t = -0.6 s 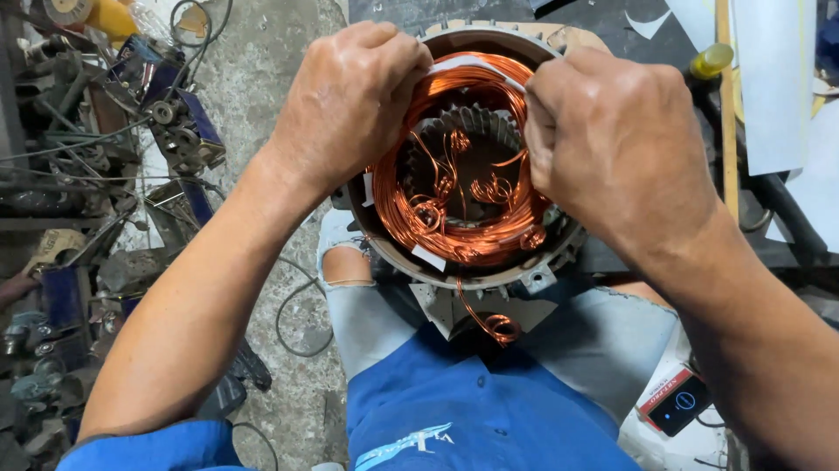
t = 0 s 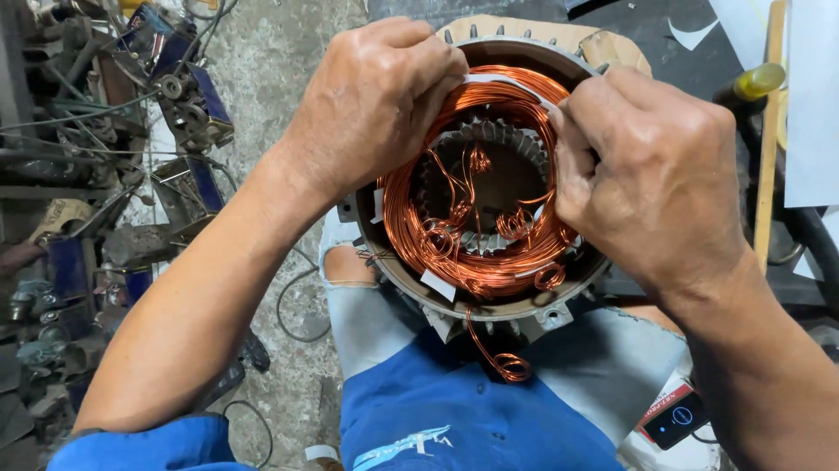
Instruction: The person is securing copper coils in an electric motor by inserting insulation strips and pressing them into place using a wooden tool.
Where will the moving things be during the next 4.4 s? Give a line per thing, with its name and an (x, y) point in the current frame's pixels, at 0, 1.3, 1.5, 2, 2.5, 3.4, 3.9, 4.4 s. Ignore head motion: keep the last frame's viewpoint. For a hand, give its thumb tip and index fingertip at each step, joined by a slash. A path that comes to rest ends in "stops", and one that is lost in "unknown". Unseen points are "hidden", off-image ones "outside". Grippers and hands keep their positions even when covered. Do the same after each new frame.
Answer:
white insulation strip: (505, 81) (524, 84) (527, 83) (556, 123) (533, 99) (531, 98) (509, 89) (490, 82)
long thin wooden stick: (770, 137) (770, 137) (770, 137) (770, 137) (769, 107) (788, 122) (760, 137) (716, 170)
dark metal scissors: hidden hidden hidden (732, 186) (732, 186) (732, 186) (731, 187) (709, 262)
left hand: (467, 64)/(433, 82) (493, 63)/(482, 77) (484, 62)/(480, 80) (548, 112)/(563, 78) (535, 105)/(510, 73) (507, 143)/(548, 118) (481, 155)/(540, 123) (494, 154)/(527, 112)
right hand: (569, 108)/(600, 151) (565, 121)/(567, 117) (570, 118)/(574, 122) (805, 226)/(802, 210) (674, 240)/(692, 216) (742, 243)/(753, 221) (748, 244)/(760, 208) (735, 272)/(731, 281)

